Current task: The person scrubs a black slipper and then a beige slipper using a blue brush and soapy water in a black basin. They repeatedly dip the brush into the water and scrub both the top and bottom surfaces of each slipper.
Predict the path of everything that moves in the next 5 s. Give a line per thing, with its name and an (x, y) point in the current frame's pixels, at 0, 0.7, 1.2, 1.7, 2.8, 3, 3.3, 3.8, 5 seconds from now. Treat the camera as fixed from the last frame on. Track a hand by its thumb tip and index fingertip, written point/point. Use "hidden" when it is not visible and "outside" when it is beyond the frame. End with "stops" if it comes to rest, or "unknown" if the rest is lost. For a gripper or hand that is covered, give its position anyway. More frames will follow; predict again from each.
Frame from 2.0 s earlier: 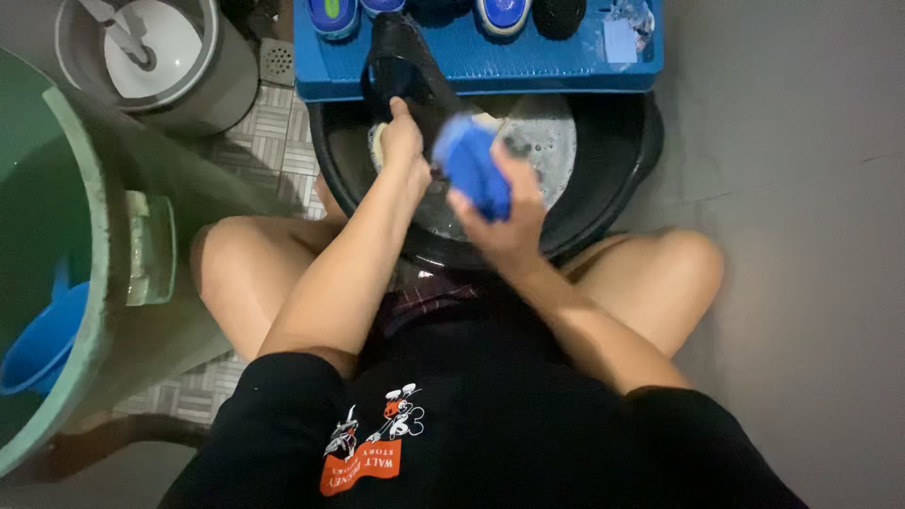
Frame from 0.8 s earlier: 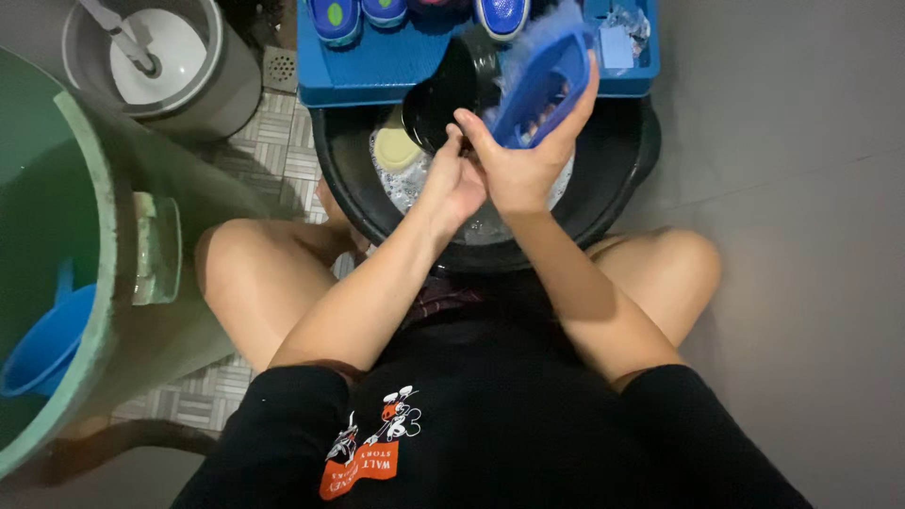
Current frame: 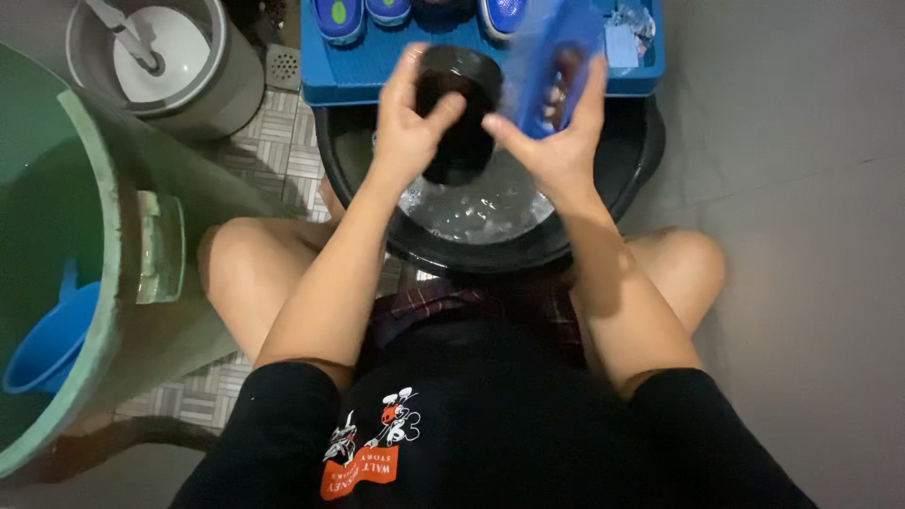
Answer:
black slipper: (460, 113) (446, 114) (456, 139) (464, 143) (468, 137) (464, 135) (468, 154) (473, 142) (462, 131)
blue scrub brush: (549, 68) (507, 126) (521, 70) (530, 75) (549, 92) (544, 78) (530, 87) (558, 94) (511, 108)
left hand: (465, 96)/(439, 38) (450, 82)/(428, 34) (458, 101)/(445, 55) (471, 109)/(459, 58) (482, 110)/(472, 63) (483, 108)/(476, 65) (486, 137)/(479, 98) (481, 140)/(476, 104) (480, 94)/(459, 64)
right hand: (489, 131)/(569, 55) (476, 157)/(519, 99) (479, 104)/(522, 44) (498, 119)/(535, 59) (532, 133)/(555, 70) (532, 113)/(554, 50) (509, 123)/(527, 53) (537, 114)/(565, 62) (492, 133)/(523, 81)

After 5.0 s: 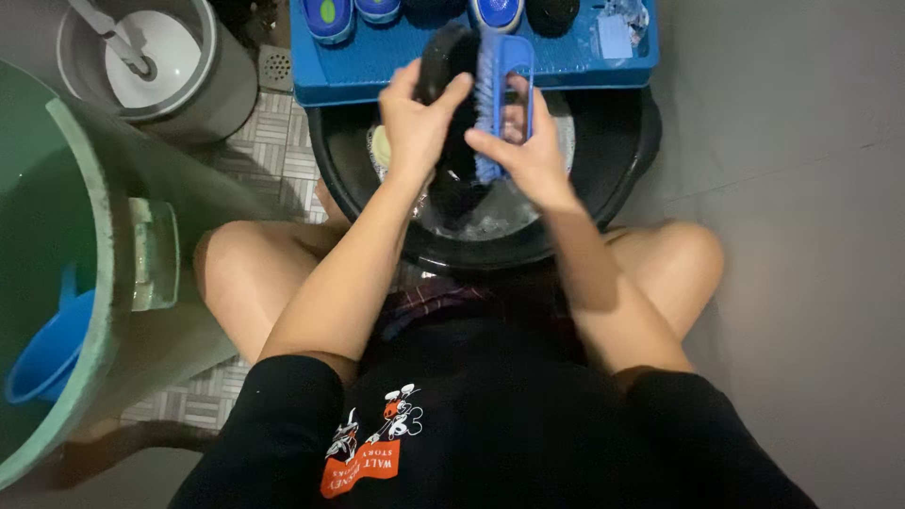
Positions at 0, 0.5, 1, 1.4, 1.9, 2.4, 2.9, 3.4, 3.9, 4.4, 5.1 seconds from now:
black slipper: (454, 127) (481, 121) (449, 154) (445, 175) (441, 194) (446, 217) (438, 184) (441, 197) (474, 176) (471, 135) (454, 129)
blue scrub brush: (502, 102) (530, 93) (546, 68) (527, 95) (494, 167) (543, 168) (532, 161) (498, 149) (486, 125) (511, 110) (538, 84)
left hand: (471, 89)/(448, 60) (490, 156)/(487, 45) (459, 150)/(463, 78) (458, 163)/(461, 98) (452, 165)/(440, 140) (453, 193)/(436, 185) (452, 190)/(411, 145) (441, 183)/(448, 188) (475, 161)/(482, 144) (468, 146)/(467, 107) (450, 152)/(448, 115)
right hand: (483, 128)/(514, 74) (525, 98)/(521, 82) (533, 111)/(568, 27) (520, 129)/(547, 60) (490, 193)/(510, 160) (515, 191)/(548, 178) (512, 178)/(540, 163) (500, 168)/(496, 146) (493, 157)/(510, 105) (520, 141)/(527, 87) (542, 111)/(550, 51)

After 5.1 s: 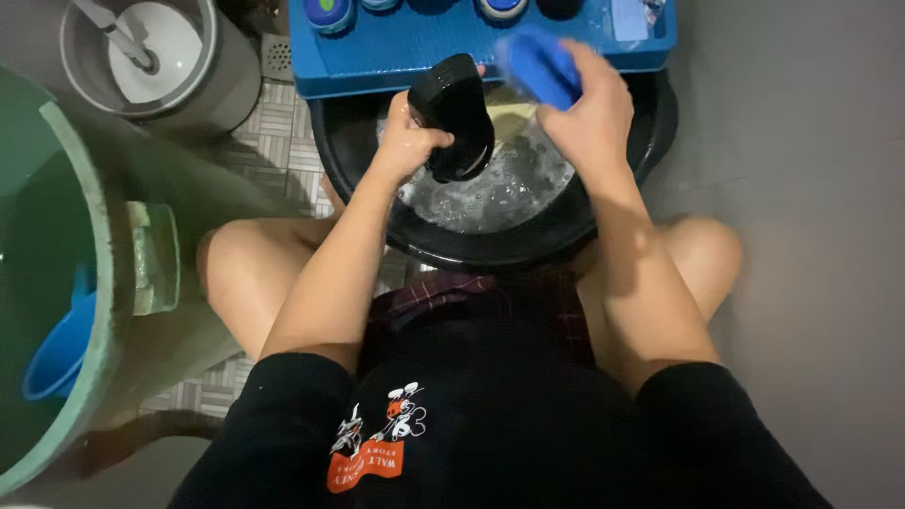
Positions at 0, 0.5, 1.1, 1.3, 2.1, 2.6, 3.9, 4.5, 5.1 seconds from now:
black slipper: (455, 119) (437, 104) (448, 123) (473, 142) (439, 115) (441, 129) (461, 132) (452, 128) (443, 123)
blue scrub brush: (539, 71) (549, 84) (489, 120) (501, 55) (505, 100) (495, 92) (467, 77) (471, 112) (481, 103)
left hand: (451, 142)/(449, 104) (421, 131)/(443, 48) (416, 72)/(454, 69) (420, 75)/(482, 85) (369, 30)/(451, 47) (370, 29)/(456, 42) (409, 26)/(472, 46) (395, 24)/(461, 46) (384, 18)/(456, 41)
right hand: (543, 100)/(551, 36) (556, 113)/(561, 56) (519, 141)/(496, 90) (517, 98)/(509, 28) (530, 120)/(508, 82) (530, 116)/(500, 65) (507, 111)/(471, 54) (504, 139)/(470, 85) (505, 129)/(492, 68)

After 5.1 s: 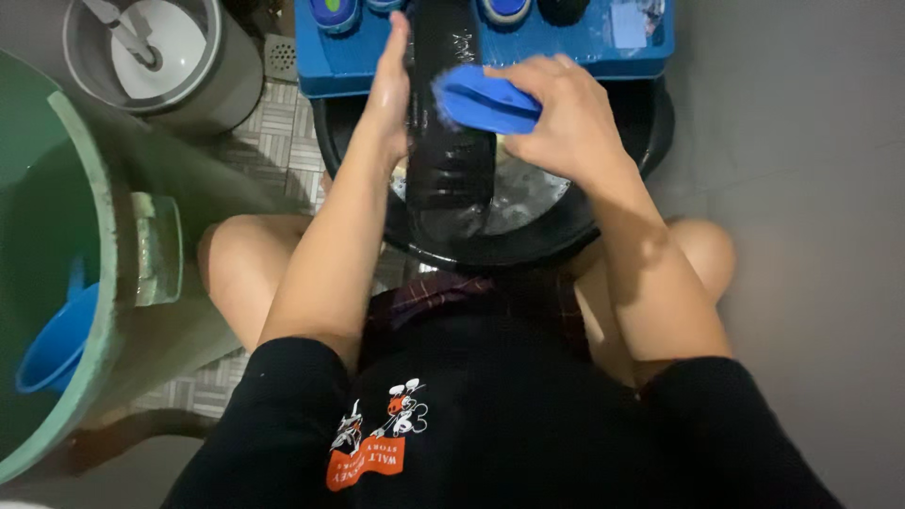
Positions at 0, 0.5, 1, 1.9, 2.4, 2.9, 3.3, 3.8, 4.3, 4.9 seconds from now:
black slipper: (448, 120) (445, 128) (472, 49) (453, 84) (450, 93) (422, 90) (452, 109) (461, 120) (472, 147) (452, 147)
blue scrub brush: (488, 100) (494, 131) (546, 67) (489, 83) (490, 107) (492, 145) (472, 84) (522, 51) (517, 51) (470, 109)
left hand: (393, 15)/(464, 39) (399, 27)/(471, 63) (476, 104)/(407, 9) (403, 36)/(462, 32) (390, 17)/(448, 20) (369, 30)/(416, 31) (429, 62)/(454, 63) (439, 77)/(470, 81) (481, 129)/(481, 101) (477, 123)/(466, 76)
right hand: (511, 126)/(500, 65) (516, 172)/(516, 137) (564, 61)/(531, 66) (461, 109)/(486, 43) (488, 147)/(492, 81) (501, 179)/(485, 124) (488, 125)/(508, 45) (507, 105)/(538, 31) (507, 100)/(534, 24) (484, 144)/(489, 83)

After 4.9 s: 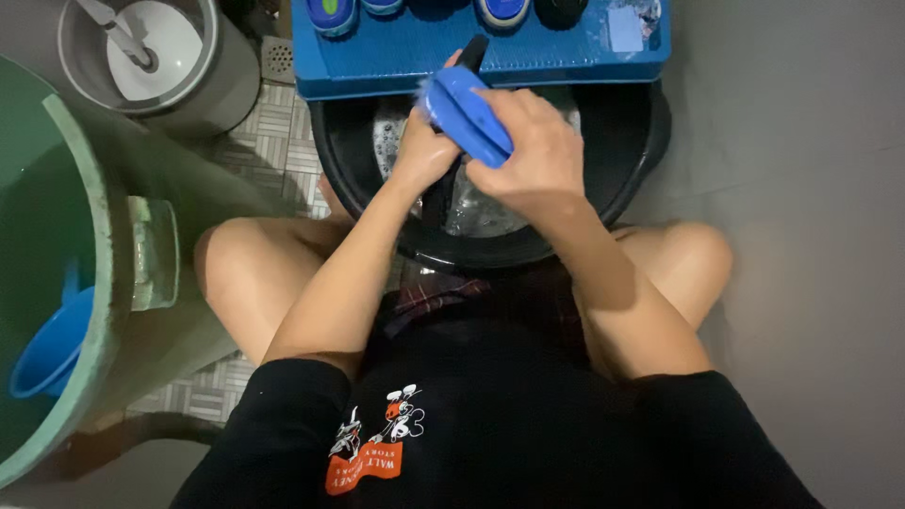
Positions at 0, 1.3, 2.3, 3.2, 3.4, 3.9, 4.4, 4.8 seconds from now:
black slipper: (447, 153) (465, 149) (466, 157) (465, 163) (449, 147) (467, 161) (462, 163) (425, 120)
blue scrub brush: (465, 116) (573, 50) (503, 76) (522, 50) (502, 97) (524, 76) (513, 73) (496, 166)
left hand: (472, 129)/(461, 83) (444, 134)/(467, 132) (463, 110)/(467, 105) (430, 76)/(460, 95) (403, 69)/(441, 80) (432, 79)/(457, 93) (432, 80)/(451, 94) (375, 53)/(400, 60)
right hand: (479, 151)/(483, 90) (584, 97)/(591, 31) (529, 112)/(511, 61) (520, 97)/(538, 36) (508, 138)/(514, 86) (523, 123)/(533, 67) (515, 124)/(520, 71) (506, 196)/(504, 143)

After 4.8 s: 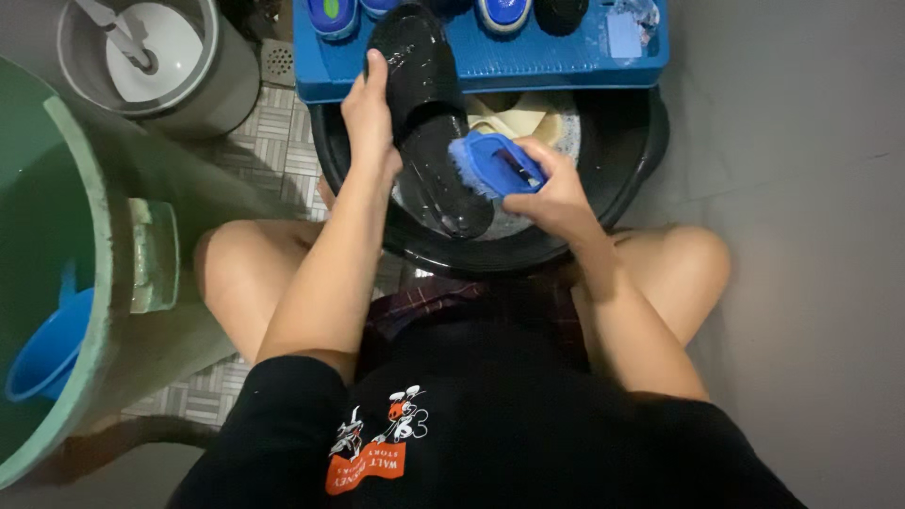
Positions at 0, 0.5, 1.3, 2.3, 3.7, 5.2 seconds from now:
black slipper: (427, 120) (482, 120) (464, 108) (457, 92) (447, 107) (461, 162)
blue scrub brush: (498, 167) (553, 110) (496, 121) (487, 110) (512, 76) (512, 152)
left hand: (379, 54)/(403, 61) (441, 100)/(464, 60) (428, 72)/(481, 87) (428, 52)/(464, 50) (414, 77)/(453, 83) (478, 153)/(449, 118)
right hand: (508, 197)/(506, 144) (535, 140)/(544, 89) (479, 148)/(501, 98) (462, 118)/(494, 58) (499, 130)/(535, 69) (503, 154)/(518, 136)

